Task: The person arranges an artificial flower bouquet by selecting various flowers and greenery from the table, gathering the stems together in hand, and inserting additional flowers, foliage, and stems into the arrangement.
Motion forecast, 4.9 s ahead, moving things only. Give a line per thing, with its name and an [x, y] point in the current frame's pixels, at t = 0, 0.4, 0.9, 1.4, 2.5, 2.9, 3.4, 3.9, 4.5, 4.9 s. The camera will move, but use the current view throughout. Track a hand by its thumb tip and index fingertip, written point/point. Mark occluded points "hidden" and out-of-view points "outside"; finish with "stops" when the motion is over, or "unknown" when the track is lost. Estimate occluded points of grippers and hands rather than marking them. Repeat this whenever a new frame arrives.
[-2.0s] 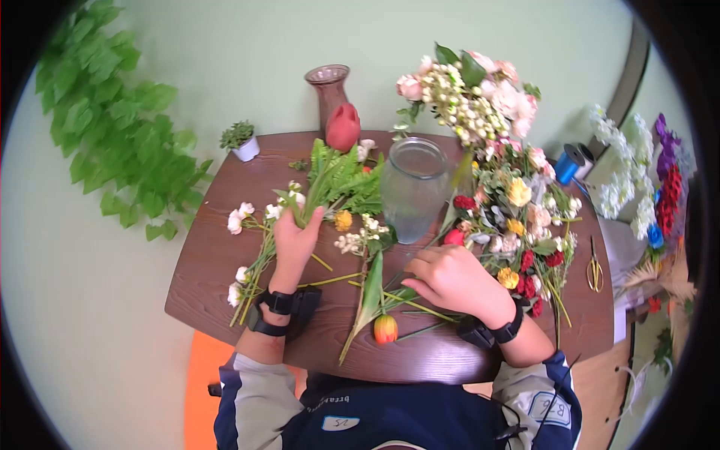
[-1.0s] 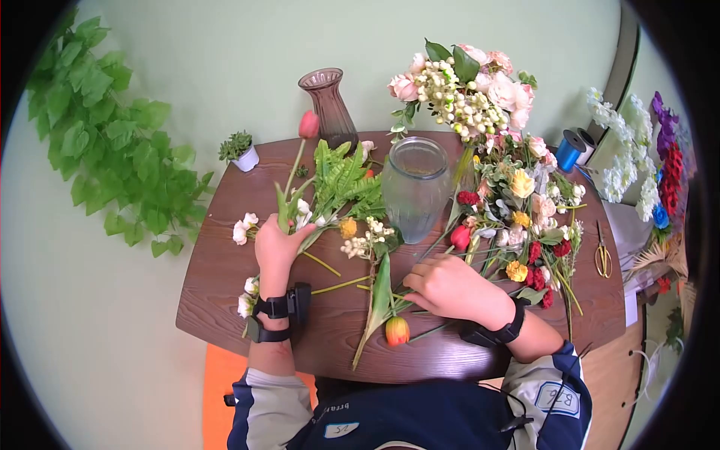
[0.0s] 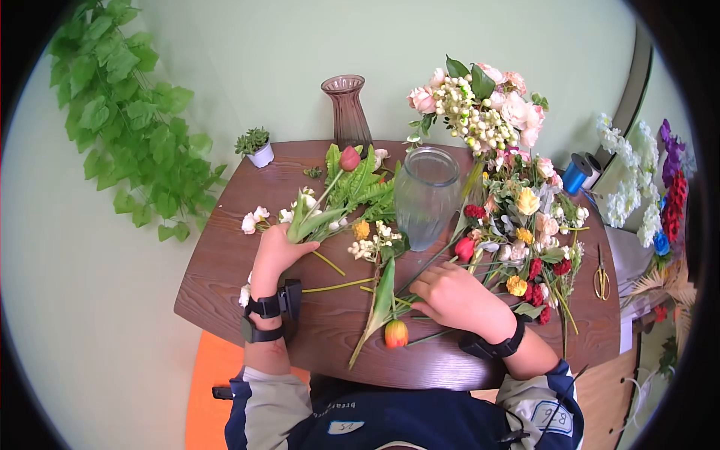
pinkish-red tulip with leaves: [324, 196] [326, 192] [268, 192] [316, 247] [337, 228] [346, 227] [347, 199] [381, 209] [341, 217] [313, 240]
fern bunch with yellow flower: [358, 189] [354, 183] [311, 133] [347, 142] [366, 151] [367, 157] [371, 148] [404, 160] [400, 158] [409, 164]
left hand: [314, 243]/[300, 236] [319, 240]/[306, 233] [332, 225]/[320, 223] [371, 265]/[369, 253] [374, 269]/[365, 259] [357, 264]/[358, 263] [365, 254]/[364, 248] [381, 269]/[375, 249] [383, 270]/[382, 252] [385, 271]/[386, 252]
right hand: [420, 305]/[423, 293] [421, 306]/[426, 292] [379, 292]/[383, 276] [367, 246]/[372, 246] [375, 244]/[380, 250] [366, 251]/[373, 260] [375, 249]/[378, 241] [381, 246]/[380, 217] [365, 273]/[350, 239] [355, 295]/[330, 260]

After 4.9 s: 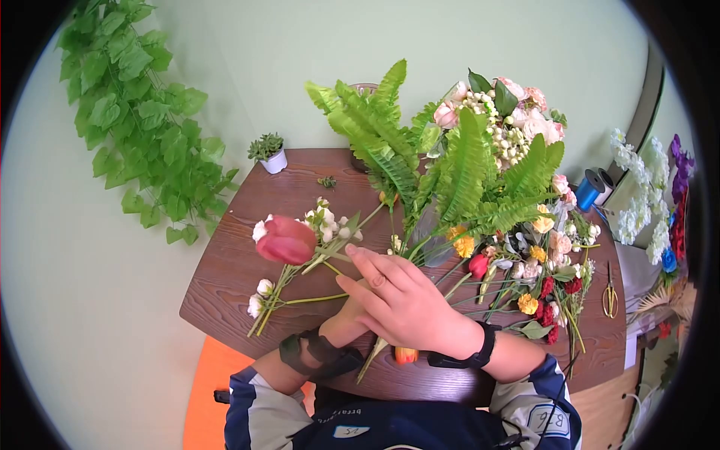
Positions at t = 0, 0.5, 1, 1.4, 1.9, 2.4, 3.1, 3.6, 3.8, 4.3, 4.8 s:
pinkish-red tulip with leaves: [328, 254] [336, 273] [354, 310] [341, 305] [362, 294] [345, 214] [356, 217] [375, 249] [330, 291] [311, 237] [288, 221]
fern bunch with yellow flower: [430, 180] [442, 190] [463, 199] [469, 206] [467, 207] [390, 169] [378, 157] [361, 170] [319, 213] [315, 163] [274, 164]
left hand: [400, 287]/[401, 269] [402, 290]/[405, 270] [370, 316]/[382, 296] [402, 300]/[407, 283] [397, 299]/[400, 284] [387, 274]/[388, 259] [394, 280]/[383, 270] [404, 307]/[403, 288] [402, 313]/[402, 296] [378, 283]/[378, 289] [345, 257]/[355, 284]
right hand: [370, 313]/[347, 278] [369, 318]/[356, 264] [381, 309]/[353, 279] [385, 302]/[352, 276] [393, 289]/[371, 258] [386, 287]/[378, 268] [378, 284]/[391, 243] [383, 281]/[400, 254] [373, 299]/[389, 272] [363, 304]/[366, 252] [385, 292]/[385, 279]

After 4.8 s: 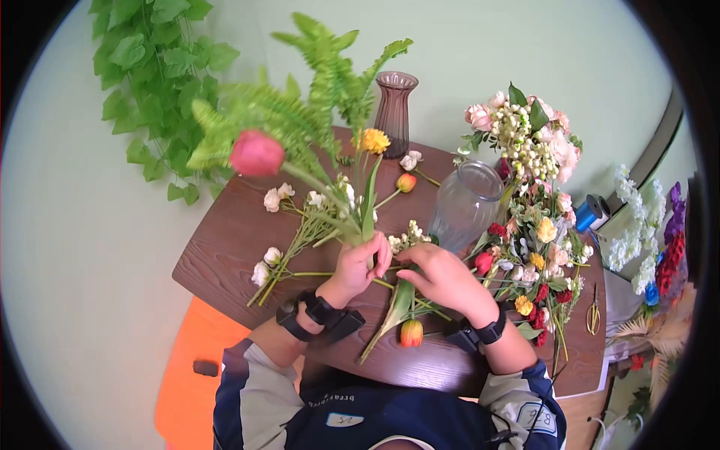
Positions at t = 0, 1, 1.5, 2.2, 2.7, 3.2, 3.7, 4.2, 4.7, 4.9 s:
pinkish-red tulip with leaves: [321, 189] [349, 178] [384, 195] [414, 228] [434, 254] [427, 256] [403, 220] [398, 214] [385, 209] [389, 212]
fern bunch with yellow flower: [317, 129] [352, 135] [403, 139] [432, 151] [427, 155] [434, 158] [435, 157] [428, 150] stops
orange-yellow tulip: [412, 325] [418, 282] [552, 253] [531, 238] [510, 234] [491, 228] [480, 230] stops
left hand: [375, 232]/[379, 261] [383, 226]/[393, 232] [408, 262]/[399, 277] [423, 287]/[421, 294] [423, 293]/[421, 290] [423, 290]/[419, 287] [417, 271]/[406, 289] [417, 270]/[404, 285] [416, 273]/[409, 283] [418, 276]/[412, 282]
right hand: [406, 273]/[407, 260] [425, 275]/[418, 266] [552, 256]/[548, 243] [522, 234]/[517, 233] [488, 236]/[489, 256] [465, 238]/[478, 254] [460, 234]/[473, 248] [484, 223]/[481, 220] [474, 228]/[476, 221] [477, 224]/[482, 219]

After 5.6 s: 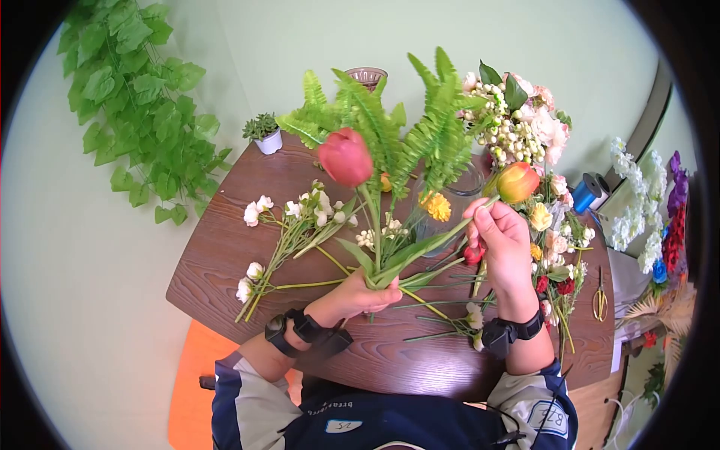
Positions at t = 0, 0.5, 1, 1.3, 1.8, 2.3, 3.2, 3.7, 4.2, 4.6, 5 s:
pinkish-red tulip with leaves: [371, 211] [401, 250] [372, 224] [345, 213] [347, 213] [354, 210] [353, 218] [333, 221] [337, 220] [340, 231] [302, 212]
fern bunch with yellow flower: [394, 144] [402, 153] [398, 149] [378, 147] [378, 147] [384, 147] [396, 153] [363, 147] [364, 148] [362, 153] [312, 137]
orange-yellow tulip: [470, 219] [460, 222] [460, 223] [461, 223] [465, 234] [464, 225] [463, 252] [456, 249] [454, 249] [461, 228] [399, 171]
left hand: [399, 295]/[390, 292] [403, 303]/[398, 297] [393, 279]/[393, 291] [385, 274]/[379, 290] [384, 275]/[379, 293] [389, 279]/[397, 298] [390, 284]/[385, 298] [382, 269]/[377, 294] [383, 266]/[383, 290] [389, 273]/[395, 284] [361, 244]/[366, 266]
right hand: [478, 208]/[468, 215] [460, 215]/[454, 229] [446, 229]/[445, 227] [439, 235]/[444, 226] [434, 239]/[443, 232] [442, 236]/[449, 221] [434, 249]/[435, 247] [435, 243]/[434, 242] [432, 245]/[433, 240] [442, 234]/[438, 224] [393, 294]/[405, 287]

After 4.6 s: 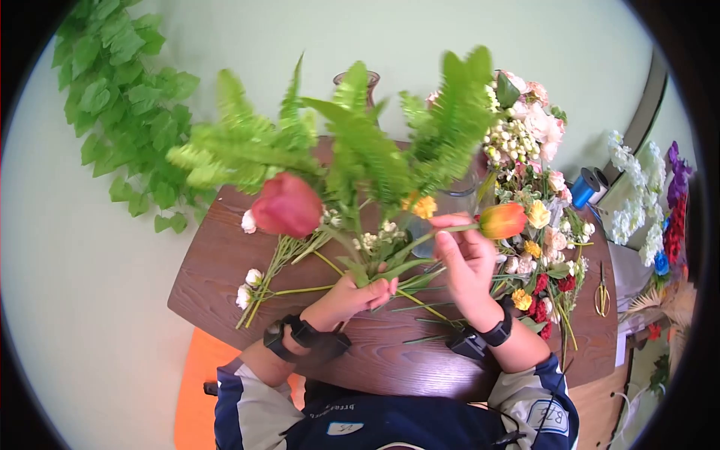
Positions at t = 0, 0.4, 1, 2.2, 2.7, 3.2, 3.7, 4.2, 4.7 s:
pinkish-red tulip with leaves: [335, 236] [297, 218] [304, 216] [313, 214] [321, 216] [321, 214] [302, 217] [323, 212] [337, 209]
fern bunch with yellow flower: [354, 157] [305, 144] [313, 144] [320, 148] [328, 151] [324, 151] [301, 146] [320, 149] [334, 142]
orange-yellow tulip: [456, 229] [393, 174] [393, 177] [421, 197] [429, 210] [425, 206] [399, 178] [409, 185] [420, 193]
bright red tulip with leaves: [439, 272] [439, 272] [452, 262] [458, 248] [497, 210] [537, 218] [562, 231] [642, 254] [602, 227]
left hand: [385, 277]/[392, 287] [356, 249]/[363, 271] [359, 246]/[360, 269] [371, 262]/[377, 280] [382, 276]/[377, 281] [380, 271]/[376, 280] [369, 257]/[370, 269] [375, 256]/[373, 269] [383, 260]/[378, 269]
right hand: [436, 236]/[433, 227] [390, 298]/[402, 291] [426, 281]/[425, 276] [441, 277]/[452, 274] [486, 225]/[485, 220] [526, 222]/[531, 217] [556, 229]/[560, 225] [661, 293]/[665, 309] [640, 281]/[652, 279]

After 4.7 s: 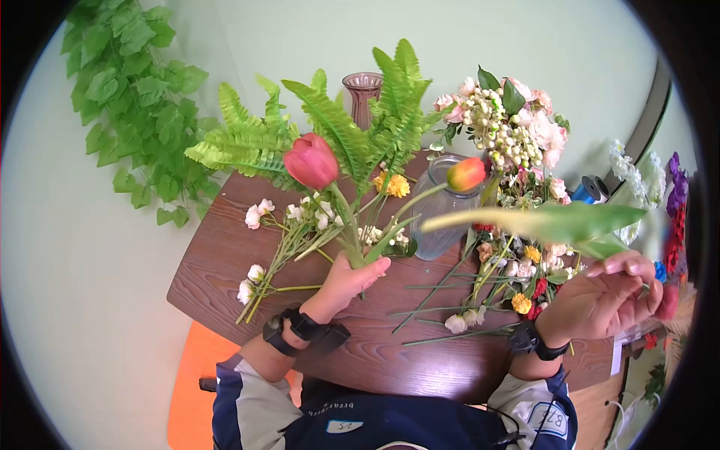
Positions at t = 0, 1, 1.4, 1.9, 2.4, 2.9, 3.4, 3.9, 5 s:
pinkish-red tulip with leaves: [343, 207] [387, 260] [391, 265] [382, 259] [351, 245] [360, 235] [346, 222] [344, 234] [333, 217]
fern bunch with yellow flower: [343, 141] [378, 166] [376, 166] [380, 157] [380, 162] [377, 158] [363, 152] [358, 151] [348, 147]
orange-yellow tulip: [425, 195] [500, 226] [485, 230] [461, 231] [506, 218] [477, 217] [441, 201] [446, 209] [431, 196]
bright red tulip with leaves: [602, 231] [536, 251] [536, 257] [519, 265] [494, 212] [510, 233] [530, 243] [505, 250] [467, 268]
left hand: [387, 259]/[381, 268] [405, 290]/[397, 288] [406, 295]/[401, 282] [402, 284]/[398, 274] [398, 288]/[387, 304] [398, 282]/[390, 295] [387, 281]/[395, 285] [375, 301]/[398, 287] [387, 291]/[391, 281]
right hand: [638, 282]/[649, 280] [527, 261]/[537, 254] [524, 266]/[527, 271] [491, 270]/[486, 273] [459, 241]/[445, 236] [474, 246]/[466, 241] [491, 262]/[488, 270] [467, 259]/[462, 282] [426, 279]/[421, 296]

